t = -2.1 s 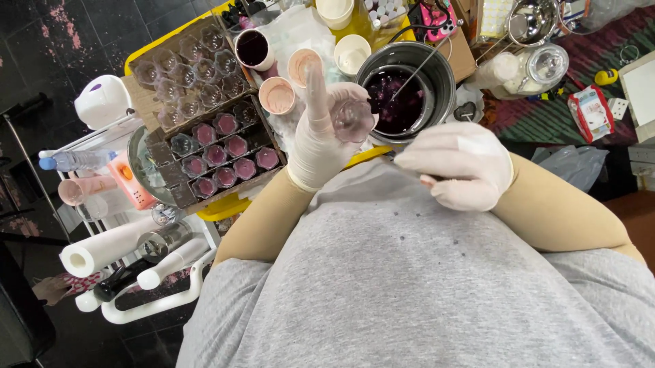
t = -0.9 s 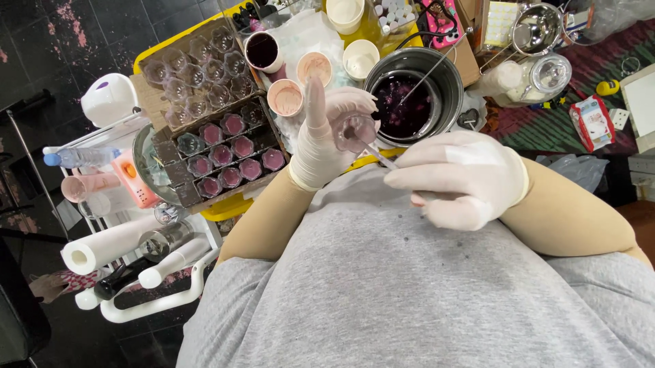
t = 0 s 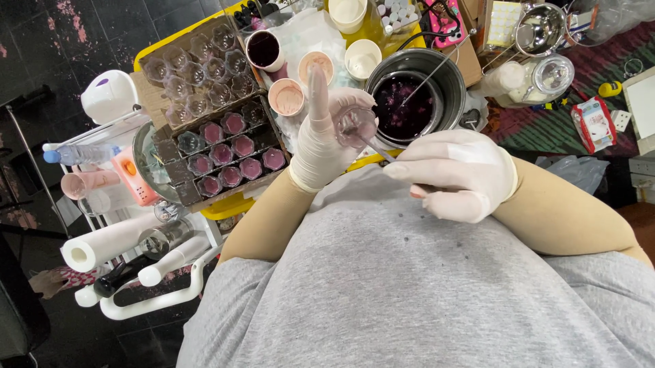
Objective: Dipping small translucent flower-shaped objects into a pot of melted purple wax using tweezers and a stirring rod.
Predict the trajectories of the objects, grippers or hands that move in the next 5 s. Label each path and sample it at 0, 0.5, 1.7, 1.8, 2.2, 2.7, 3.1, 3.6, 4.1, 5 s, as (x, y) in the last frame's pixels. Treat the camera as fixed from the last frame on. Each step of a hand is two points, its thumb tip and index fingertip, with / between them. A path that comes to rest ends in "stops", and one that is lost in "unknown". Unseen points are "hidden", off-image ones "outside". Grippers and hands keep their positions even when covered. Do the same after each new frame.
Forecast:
translucent flower-shaped cup: (355, 126) (358, 126) (358, 126) (359, 125) (359, 125) (359, 124) (360, 125) (358, 119) (360, 119) (366, 115)
long metal tweezers: (389, 158) (388, 156) (393, 161) (394, 153) (399, 141) (399, 145) (402, 143) (399, 142) (395, 141) (394, 165)
left hand: (366, 125)/(311, 75) (369, 127)/(314, 74) (369, 125)/(317, 70) (368, 130)/(320, 69) (368, 126)/(323, 69) (370, 126)/(321, 67) (370, 127)/(322, 68) (364, 117)/(314, 76) (364, 119)/(323, 80) (374, 123)/(324, 71)
right hand: (408, 185)/(415, 176) (405, 181)/(425, 182) (410, 177)/(424, 177) (415, 181)/(434, 184) (419, 173)/(427, 168) (427, 177)/(445, 175) (427, 178)/(446, 183) (422, 182)/(429, 181) (410, 183)/(415, 178) (403, 181)/(412, 186)

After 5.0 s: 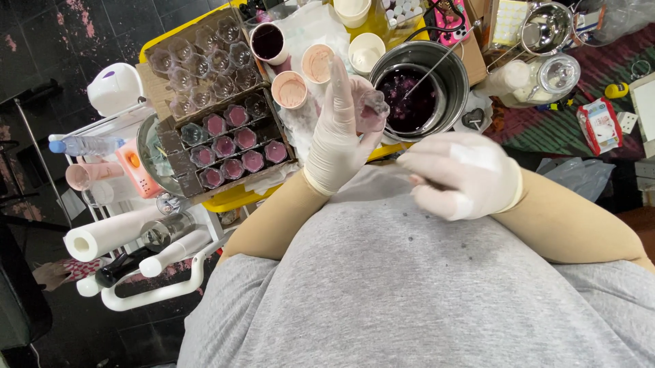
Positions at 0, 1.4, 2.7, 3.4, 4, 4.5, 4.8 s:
translucent flower-shaped cup: (372, 110) (368, 119) (373, 124) (374, 122) (374, 117) stops
long metal tweezers: (399, 162) (401, 162) (403, 154) (413, 162) (413, 155) (414, 146) (416, 143)
right hand: (407, 178)/(417, 183) (412, 184)/(420, 200) (421, 188)/(433, 197) (430, 190)/(446, 196) (430, 183)/(445, 190) (429, 182)/(444, 186) (433, 177)/(447, 185)

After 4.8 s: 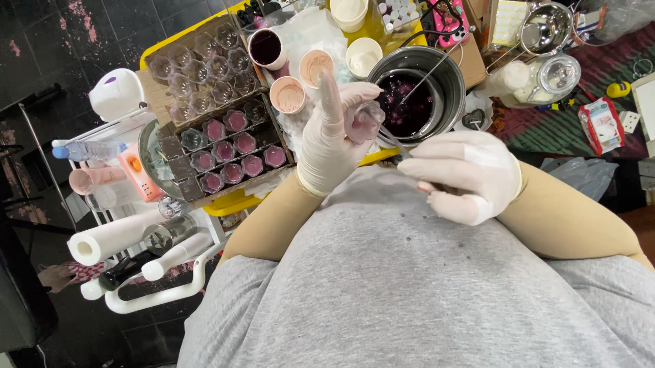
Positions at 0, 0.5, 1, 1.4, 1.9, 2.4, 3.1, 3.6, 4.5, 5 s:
translucent flower-shaped cup: (363, 120) (358, 121) (356, 118) (357, 121) (358, 114) (357, 106) (361, 110) (359, 109) (359, 114) (357, 113)
long metal tweezers: (400, 147) (402, 146) (409, 133) (407, 130) (398, 149) (413, 125) (406, 135) (402, 138) (396, 147) (399, 128)
left hand: (371, 123)/(321, 73) (369, 124)/(312, 67) (370, 125)/(305, 68) (366, 118)/(302, 77) (359, 111)/(309, 77) (356, 105)/(313, 76) (354, 103)/(321, 80) (353, 105)/(320, 79) (353, 107)/(373, 81) (350, 101)/(315, 98)
right hand: (418, 181)/(431, 189) (428, 162)/(448, 172) (471, 136)/(490, 138) (457, 149)/(471, 154) (430, 163)/(446, 181) (477, 126)/(498, 135) (438, 156)/(456, 171) (437, 155)/(451, 171) (419, 157)/(435, 174) (432, 143)/(448, 164)

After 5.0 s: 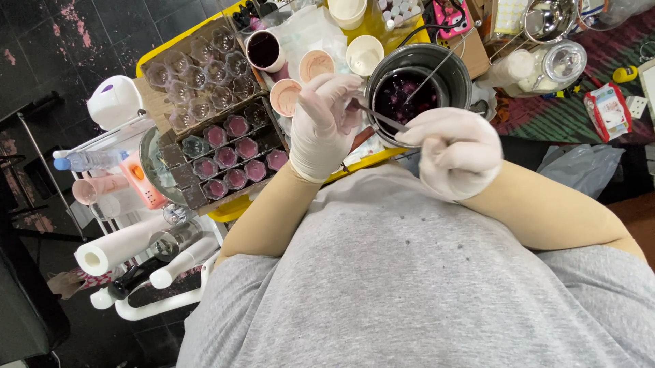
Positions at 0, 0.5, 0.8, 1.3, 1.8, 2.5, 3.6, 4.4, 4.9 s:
translucent flower-shaped cup: (351, 110) (350, 103) (353, 104) (352, 99) (354, 104) (353, 123) (350, 143) (362, 131) (330, 125)
long metal tweezers: (394, 124) (405, 116) (389, 127) (396, 124) (422, 103) (430, 92) (405, 122) (433, 132) (471, 87)
left hand: (345, 98)/(306, 97) (346, 98)/(310, 80) (352, 100)/(315, 83) (329, 87)/(344, 87) (347, 98)/(323, 80) (360, 153)/(355, 93) (358, 171)/(366, 132) (375, 151)/(376, 116) (353, 143)/(340, 118)
right hand: (428, 137)/(446, 159) (454, 106)/(474, 108) (431, 120)/(449, 127) (432, 128)/(446, 139) (464, 87)/(483, 88) (502, 76)/(525, 68) (437, 115)/(467, 103) (468, 109)/(496, 106) (517, 74)/(528, 74)

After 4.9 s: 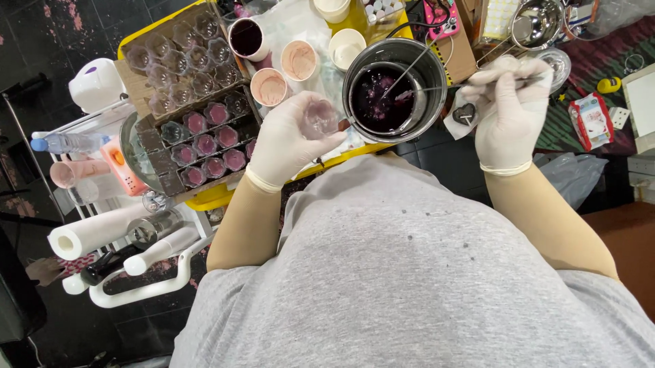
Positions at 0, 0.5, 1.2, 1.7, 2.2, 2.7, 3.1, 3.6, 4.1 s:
translucent flower-shaped cup: (319, 119) (318, 121) (314, 123) (310, 121) (313, 123) (312, 124) (316, 125) (340, 125) (322, 122)
long metal tweezers: (461, 85) (431, 106) (424, 97) (440, 83) (454, 73) (463, 66) (459, 66) (395, 134) (349, 147)
left hand: (342, 138)/(329, 111) (343, 139)/(328, 116) (343, 139)/(324, 118) (338, 136)/(317, 112) (339, 139)/(317, 117) (338, 140)/(318, 117) (341, 143)/(325, 108) (358, 132)/(354, 97) (345, 134)/(336, 97)
right hand: (505, 72)/(516, 73) (443, 104)/(453, 97) (437, 92)/(446, 84) (478, 62)/(484, 49) (490, 49)/(495, 38) (506, 38)/(511, 29) (502, 34)/(504, 28) (448, 158)/(443, 154) (372, 194)/(364, 191)

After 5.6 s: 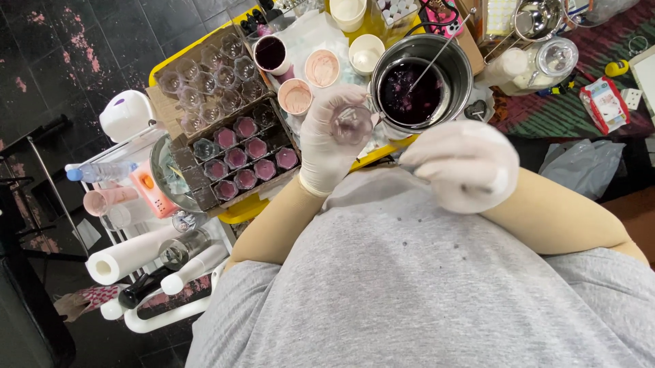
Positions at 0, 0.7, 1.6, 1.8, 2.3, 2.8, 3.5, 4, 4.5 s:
translucent flower-shaped cup: (351, 125) (349, 123) (357, 124) (358, 124) (358, 125) (356, 125) (361, 123) (364, 120) (364, 118)
long metal tweezers: (399, 162) (402, 148) (406, 147) (399, 153) (403, 153) (411, 118) (414, 137) (437, 118) (453, 103)
left hand: (374, 126)/(357, 101) (371, 122)/(354, 97) (370, 127)/(365, 98) (372, 127)/(367, 99) (370, 132)/(369, 103) (375, 131)/(365, 102) (372, 141)/(371, 105) (381, 133)/(371, 102) (373, 132)/(362, 100)
right hand: (427, 168)/(418, 168) (430, 162)/(428, 164) (442, 141)/(433, 151) (429, 138)/(422, 147) (430, 141)/(424, 150) (438, 117)/(439, 125) (445, 130)/(449, 133) (458, 105)/(460, 99) (480, 72)/(480, 63)

